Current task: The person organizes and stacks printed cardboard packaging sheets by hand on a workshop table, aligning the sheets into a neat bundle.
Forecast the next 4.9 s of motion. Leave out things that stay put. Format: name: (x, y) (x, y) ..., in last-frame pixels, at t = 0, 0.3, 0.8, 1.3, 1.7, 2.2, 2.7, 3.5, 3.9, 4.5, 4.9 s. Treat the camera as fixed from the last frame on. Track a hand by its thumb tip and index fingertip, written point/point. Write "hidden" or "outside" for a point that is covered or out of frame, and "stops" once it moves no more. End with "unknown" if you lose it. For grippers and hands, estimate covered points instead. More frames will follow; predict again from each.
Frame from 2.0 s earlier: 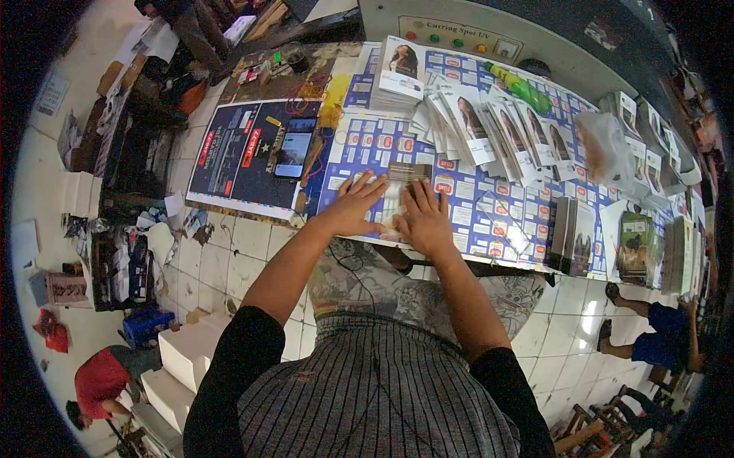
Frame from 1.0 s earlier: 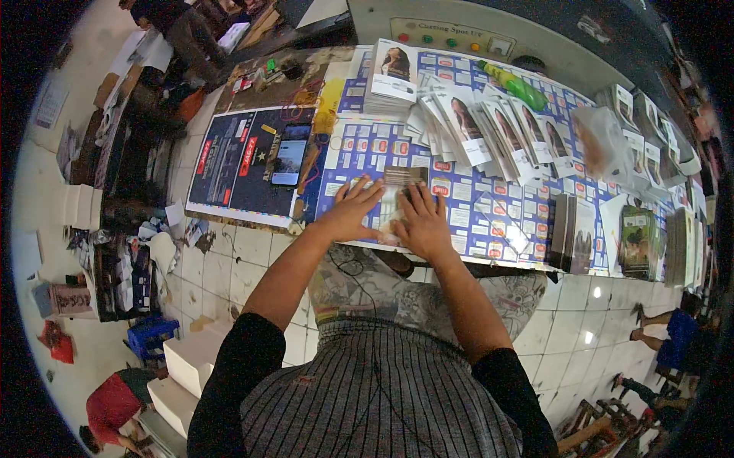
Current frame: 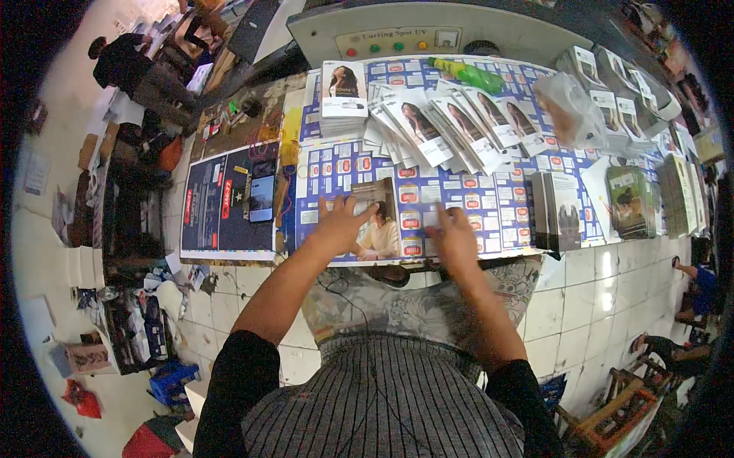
folded glossy portrait brochure: (376, 220) (376, 220) (375, 216) (379, 219) (376, 219) (372, 213) (466, 128) stops
folded glossy portrait brochure: (564, 212) (564, 212) (564, 212) (564, 212) (564, 212) (564, 212) (564, 212) (391, 209) (365, 222) (353, 223) (357, 229)
left hand: (361, 255)/(376, 203) (359, 255)/(375, 201) (359, 255)/(376, 201) (359, 253)/(376, 202) (359, 252)/(374, 202) (361, 253)/(362, 210) unknown
right hand: (430, 228)/(437, 202) (420, 194)/(414, 172) (422, 206)/(411, 190) (417, 192)/(409, 173) (450, 243)/(444, 227) (381, 217)/(393, 203) (467, 147)/(474, 129) (398, 251)/(396, 223) (385, 245)/(398, 213) (377, 240)/(375, 220) (384, 232)/(384, 226)

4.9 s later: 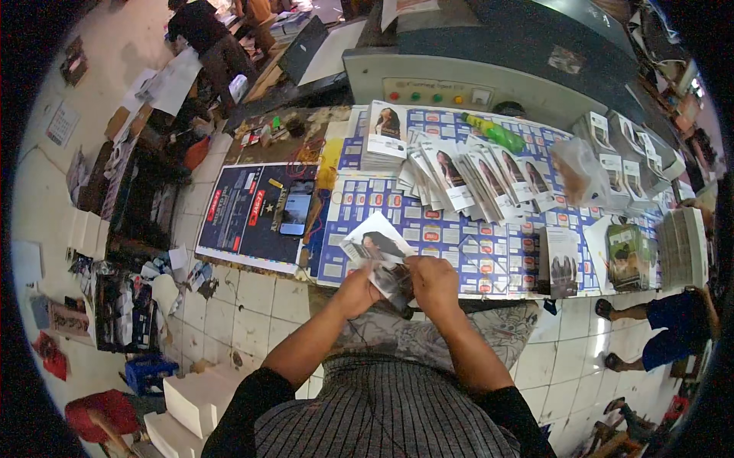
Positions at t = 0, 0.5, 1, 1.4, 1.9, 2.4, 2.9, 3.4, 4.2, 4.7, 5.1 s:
folded glossy portrait brochure: (382, 256) (399, 247) (407, 250) (406, 251) (395, 249) (395, 250) (395, 250) (397, 252) (394, 250) (400, 251) (393, 250)
left hand: (360, 253)/(386, 248) (367, 244)/(360, 238) (407, 274)/(409, 246) (395, 268)/(403, 243) (373, 263)/(377, 239) (379, 272)/(377, 235) unknown
right hand: (408, 262)/(409, 256) (432, 245)/(437, 243) (451, 244)/(443, 245) (413, 258)/(414, 238) (392, 264)/(396, 237) (390, 273)/(394, 241) (399, 260)/(395, 241) (421, 257)/(426, 233) (429, 249)/(424, 226) (433, 230)/(426, 208) (458, 270)/(455, 254)

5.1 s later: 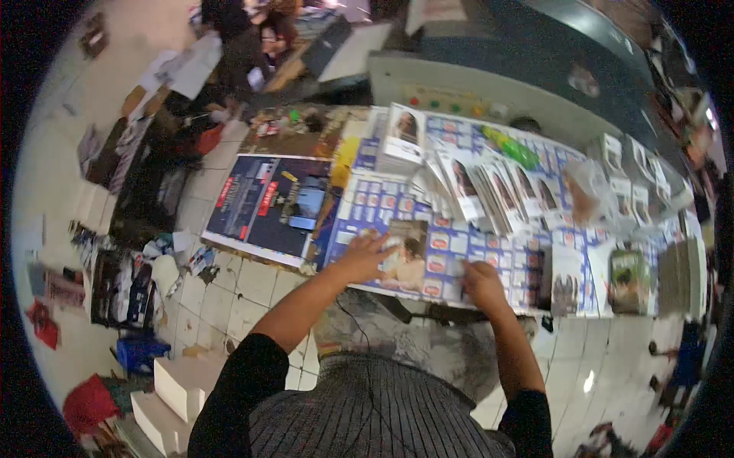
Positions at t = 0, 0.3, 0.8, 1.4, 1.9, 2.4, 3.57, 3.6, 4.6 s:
folded glossy portrait brochure: (404, 254) (410, 256) (509, 184) (511, 194) stops
folded glossy portrait brochure: (565, 281) (565, 281) (565, 281) (570, 278) (427, 248) (419, 267) (416, 259) (416, 260) (398, 258)
left hand: (389, 275)/(400, 245) (388, 278)/(399, 248) (389, 278)/(389, 244) (387, 278)/(387, 245) (423, 270)/(430, 269) (405, 269)/(417, 270) (385, 250)/(383, 241) (387, 252)/(383, 240) (383, 259)/(382, 234)
right hand: (465, 281)/(465, 266) (426, 259)/(443, 244) (506, 212)/(510, 197) (544, 276)/(567, 265) (425, 290)/(436, 265) (426, 276)/(449, 250) (448, 257)/(451, 254) (449, 258)/(453, 254) (411, 267)/(415, 245)

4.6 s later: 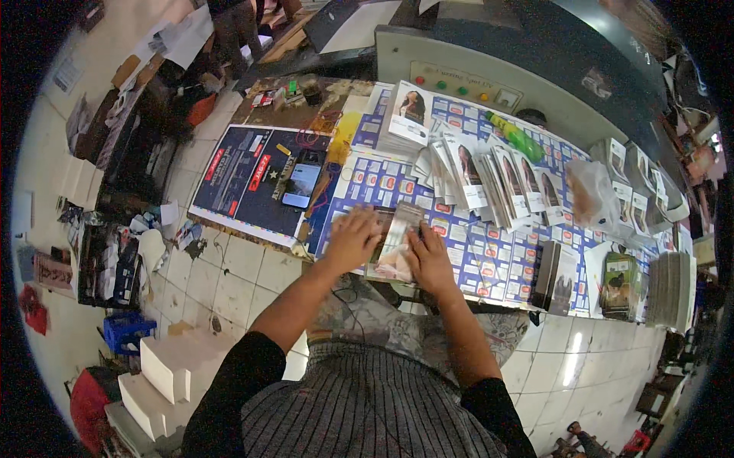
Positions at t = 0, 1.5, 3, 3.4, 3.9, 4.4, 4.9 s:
folded glossy portrait brochure: (392, 242) (405, 242) (404, 241) (404, 238) (403, 241) (412, 241) (412, 242)
left hand: (375, 241)/(375, 214) (387, 249)/(389, 218) (381, 267)/(390, 221) (381, 266)/(388, 221) (382, 270)/(400, 231) (379, 269)/(401, 232) unknown
right hand: (404, 251)/(410, 228) (408, 256)/(409, 226) (396, 258)/(405, 226) (395, 256)/(405, 225) (413, 269)/(421, 244) (429, 211)/(436, 205) (428, 225)/(443, 213)

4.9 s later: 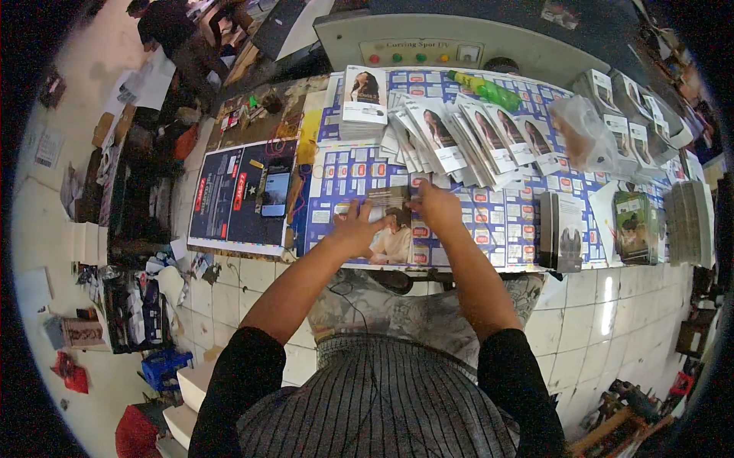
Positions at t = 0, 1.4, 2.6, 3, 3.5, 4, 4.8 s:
folded glossy portrait brochure: (390, 226) (383, 220) (388, 225) (389, 224) (383, 218) (447, 145) (444, 144)
folded glossy portrait brochure: (569, 232) (569, 232) (569, 232) (569, 232) (569, 232) (569, 232) (408, 229)
right hand: (410, 203)/(424, 187) (376, 248)/(389, 215) (410, 198)/(421, 186) (414, 263)/(427, 235) (395, 231)/(401, 227) (438, 158)/(440, 138) (431, 258)/(430, 233)

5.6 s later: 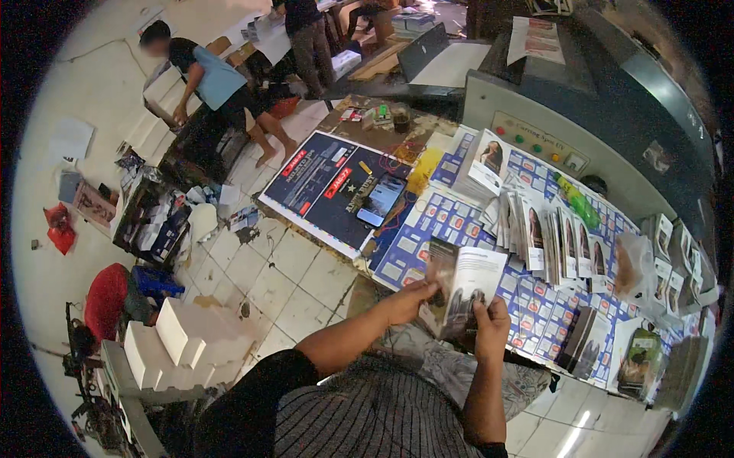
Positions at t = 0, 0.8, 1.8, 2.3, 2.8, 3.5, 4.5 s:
folded glossy portrait brochure: (464, 292) (468, 284) (456, 277) (455, 275) (456, 276) (460, 277) (462, 278)
left hand: (433, 279)/(448, 277) (457, 301)/(469, 280) (428, 283)/(441, 257) unknown
right hand: (477, 300)/(477, 294) (482, 297)/(484, 286) (438, 290)/(459, 264) (437, 290)/(457, 265) (445, 285)/(457, 265) (506, 308)/(524, 289) (478, 313)/(471, 298)

